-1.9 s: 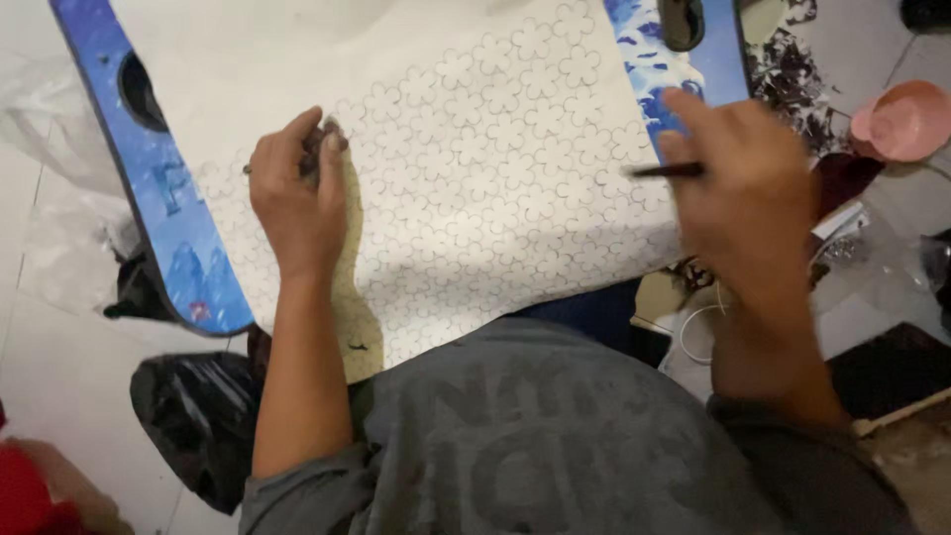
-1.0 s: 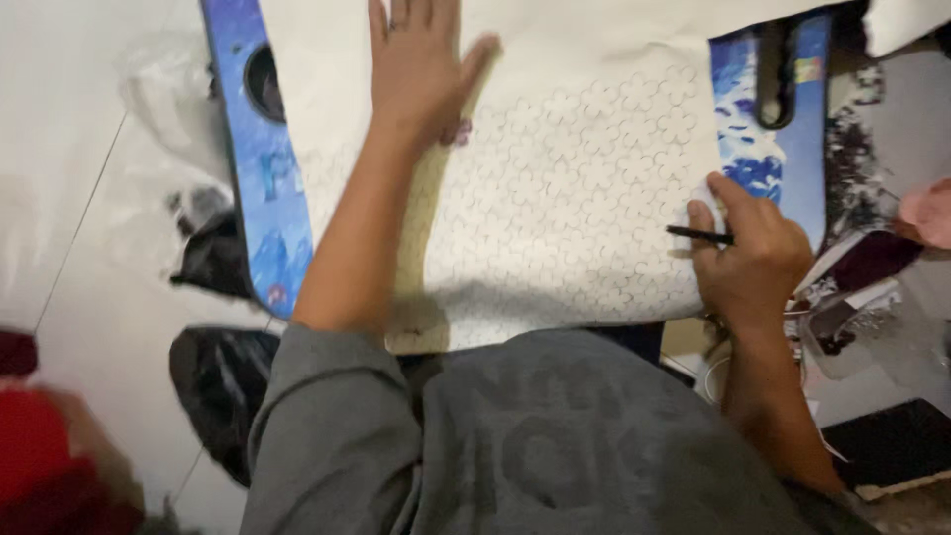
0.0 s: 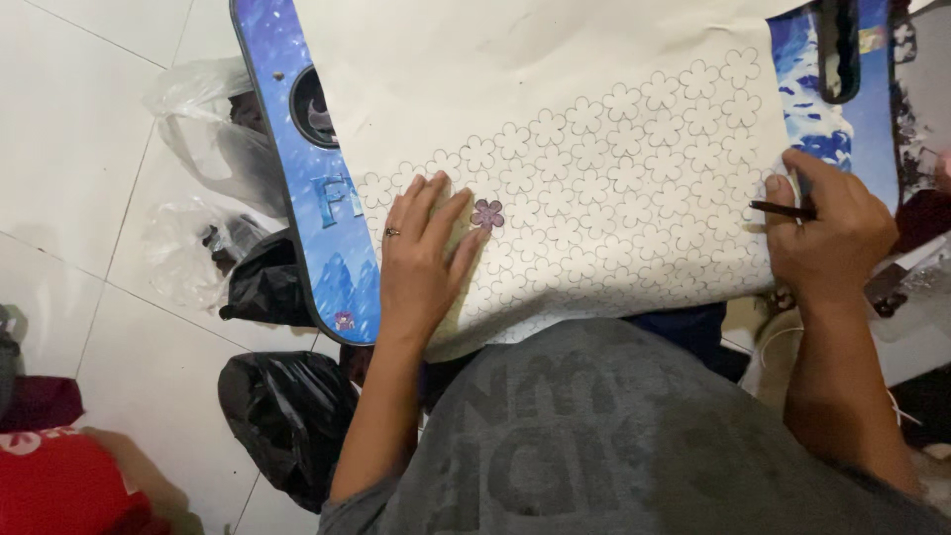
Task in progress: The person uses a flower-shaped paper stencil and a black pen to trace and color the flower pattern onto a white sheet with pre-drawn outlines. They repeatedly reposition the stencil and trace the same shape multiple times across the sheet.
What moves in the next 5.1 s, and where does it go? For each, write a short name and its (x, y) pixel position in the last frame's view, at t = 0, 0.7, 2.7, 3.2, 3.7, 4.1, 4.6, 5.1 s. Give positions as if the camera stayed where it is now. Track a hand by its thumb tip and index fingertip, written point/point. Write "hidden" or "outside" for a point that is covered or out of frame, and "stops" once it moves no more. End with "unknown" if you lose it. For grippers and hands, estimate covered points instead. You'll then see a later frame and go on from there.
black pen: (788, 211) (592, 128) (419, 120) (406, 114) stops
purple flower-shaped stencil: (487, 214) (485, 194) (401, 138) (380, 141) (378, 137) stops
left hand: (481, 234)/(466, 197) (480, 204)/(475, 189) (368, 135)/(345, 122) (365, 151)/(346, 141) (359, 141)/(341, 140) (362, 147)/(343, 142) (369, 155)/(343, 139) (366, 156)/(342, 140)
right hand: (772, 179)/(794, 163) (550, 118)/(545, 96) (410, 145)/(411, 118) (400, 141)/(387, 119) (397, 130)/(388, 116) (398, 134)/(392, 119) (393, 136)/(386, 121) (394, 136)/(383, 122)

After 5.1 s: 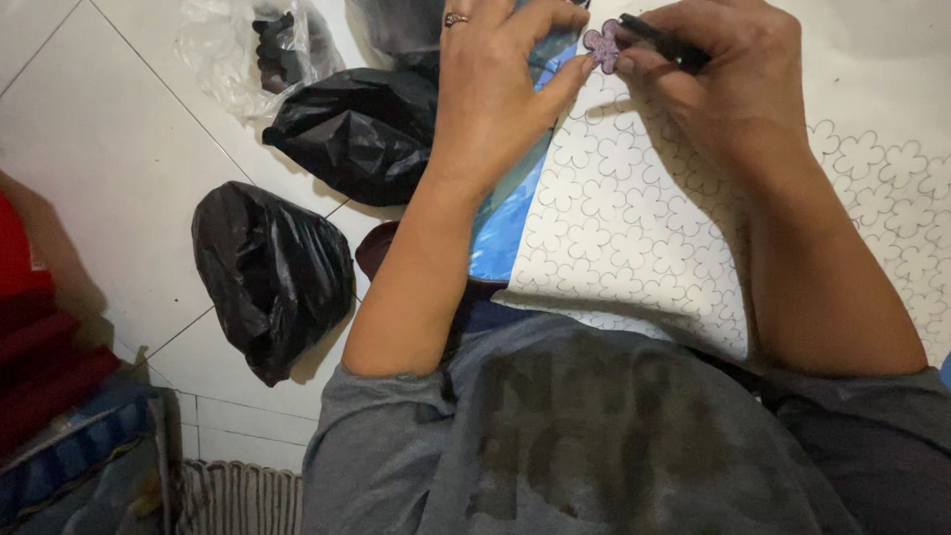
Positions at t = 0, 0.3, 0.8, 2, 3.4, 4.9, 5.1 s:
black pen: (664, 43) (663, 41) outside (667, 1) outside (625, 8) (635, 16)
purple flower-shaped stencil: (606, 46) (604, 45) (606, 41) (606, 42) (601, 32) stops
left hand: (584, 60)/(574, 23) (581, 60)/(580, 20) (608, 106)/(605, 38) (589, 126)/(582, 127) (586, 102)/(599, 30) (581, 91)/(600, 20) (602, 95)/(605, 22)
right hand: (631, 56)/(635, 32) (630, 54)/(633, 33) outside (610, 31)/(620, 34) outside outside/(647, 5) outside

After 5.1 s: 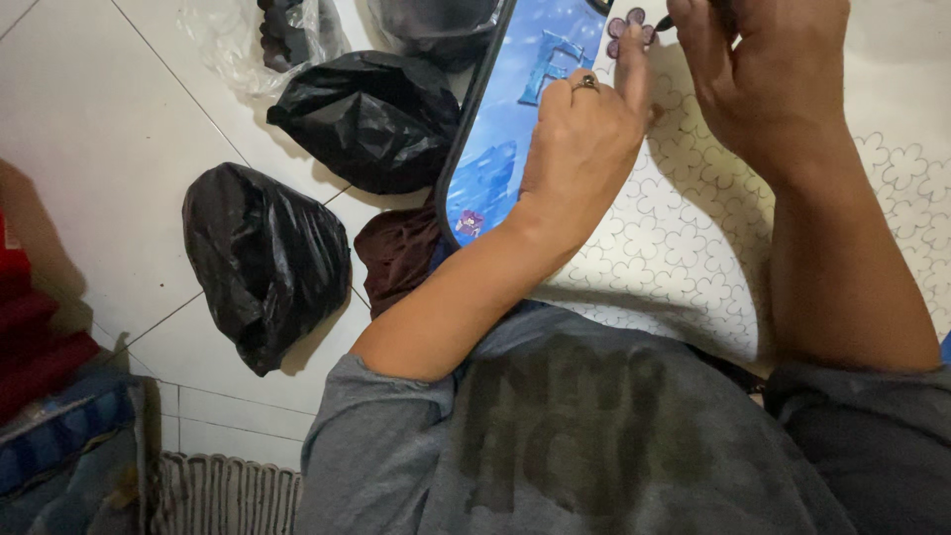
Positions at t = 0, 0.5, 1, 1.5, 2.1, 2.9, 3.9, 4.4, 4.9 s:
black pen: (666, 22) (663, 39) (694, 31) (704, 31) (693, 26) (878, 38) (735, 90) (738, 102) (734, 102)
purple flower-shaped stencil: (630, 33) (635, 36) (636, 34) (643, 43) (640, 44) (653, 58) (674, 62) stops
left hand: (623, 98)/(631, 27) (610, 89)/(635, 23) (620, 59)/(628, 37) (642, 49)/(623, 38) (618, 52)/(620, 34) (639, 63)/(635, 31) (638, 58)/outside (644, 75)/outside (655, 78)/outside
right hand: outside/(692, 7) (691, 18)/(682, 26) (704, 20)/(695, 29) (669, 39)/(676, 49) (670, 34)/(664, 33) (785, 15)/(764, 27) (694, 55)/(701, 49) stops

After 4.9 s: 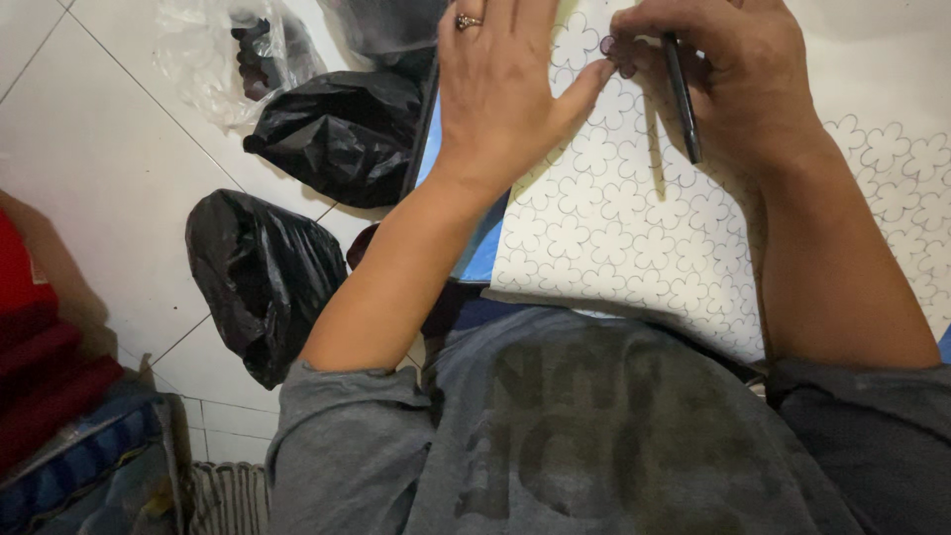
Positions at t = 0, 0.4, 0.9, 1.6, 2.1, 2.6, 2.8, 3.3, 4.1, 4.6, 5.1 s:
black pen: (679, 86) (683, 81) (717, 27) (697, 30) (690, 25) (650, 27) (647, 34) (653, 21) hidden hidden (698, 51)
purple flower-shaped stencil: (615, 52) (625, 57) (627, 48) (630, 50) (628, 54) (633, 52) (632, 51) (630, 51) (632, 52) stops
left hand: (604, 65)/outside (614, 67)/(612, 64) (606, 119)/(617, 83) (603, 130)/(605, 130) (603, 124)/(623, 67) (612, 121)/(620, 71) (619, 116)/(622, 62) (617, 116)/(627, 59) (635, 119)/(634, 61) (628, 78)/(622, 66) (618, 76)/(625, 57)
right hand: (636, 40)/(632, 37) (639, 41)/(640, 36) (676, 33)/(672, 36) (647, 53)/(651, 50) (658, 35)/(657, 39) (672, 21)/(671, 28) (676, 21)/(678, 31) (689, 19)/(687, 23) unknown

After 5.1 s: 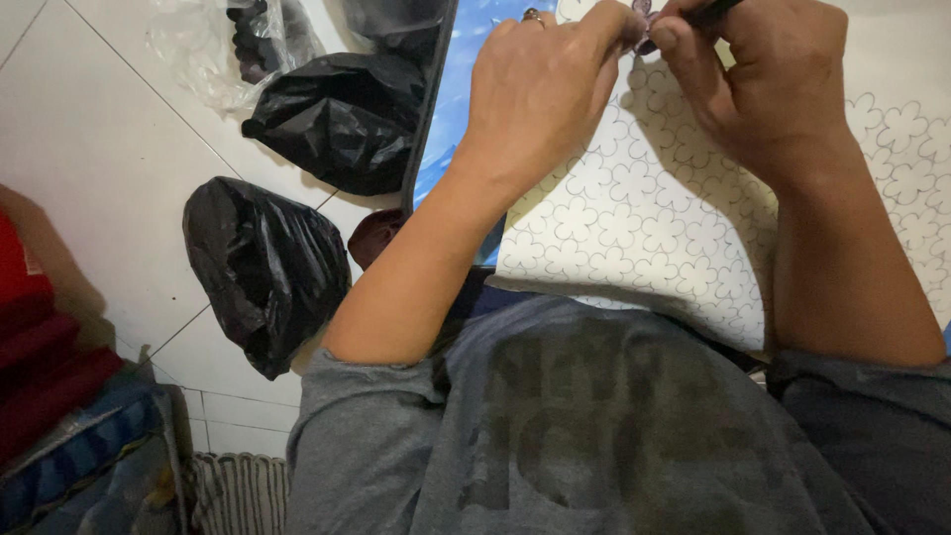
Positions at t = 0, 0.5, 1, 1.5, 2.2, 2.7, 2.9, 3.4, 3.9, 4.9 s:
black pen: (704, 16) (708, 19) (697, 16) (738, 29) (790, 46) (783, 57) (780, 62) (773, 64) (722, 19) (739, 8)
purple flower-shaped stencil: (642, 24) (641, 28) (639, 31) (645, 28) (675, 38) stops
left hand: (621, 47)/(629, 26) (620, 51)/(630, 22) (612, 52)/(628, 21) (641, 59)/(634, 14) (626, 46)/outside (646, 56)/outside (644, 56)/outside (659, 61)/(667, 14) (670, 93)/(674, 48) (649, 102)/(674, 48)

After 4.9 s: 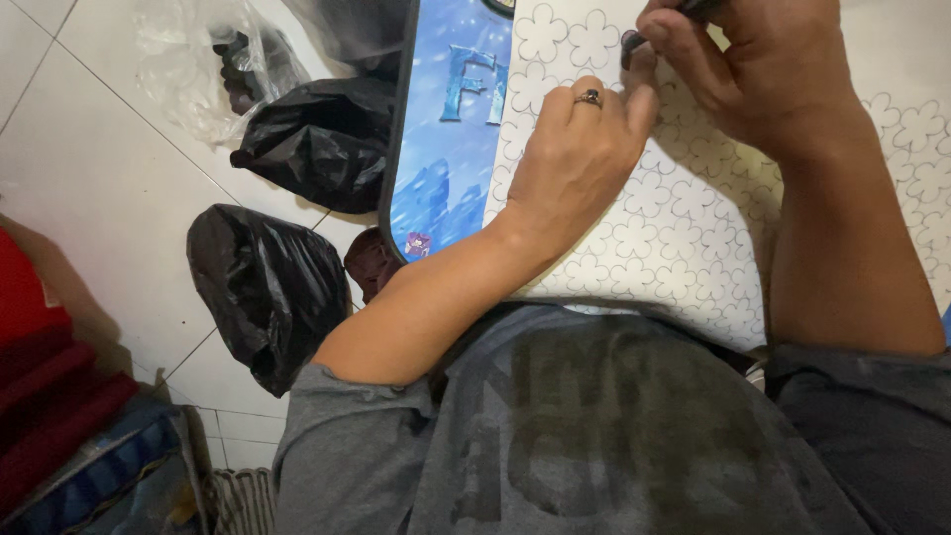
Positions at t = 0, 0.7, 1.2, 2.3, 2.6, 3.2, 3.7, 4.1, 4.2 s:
black pen: (689, 7) (659, 25) (664, 32) (701, 17) (701, 23) (782, 24) (747, 34) stops
left hand: (614, 105)/(631, 51) (630, 101)/(632, 43) (631, 103)/(632, 50) (640, 113)/(640, 36) (627, 98)/(633, 38) (621, 52)/(621, 48) (628, 35)/(620, 30) (636, 41)/(621, 31) (637, 37)/(623, 28)
right hand: (674, 35)/(679, 41) (688, 28)/(696, 30) (697, 31)/(706, 40) (693, 43)/(704, 47) (688, 43)/(707, 48) (722, 34)/(706, 43) (684, 35)/(691, 34) (680, 39)/(690, 41) (682, 41)/(685, 40)

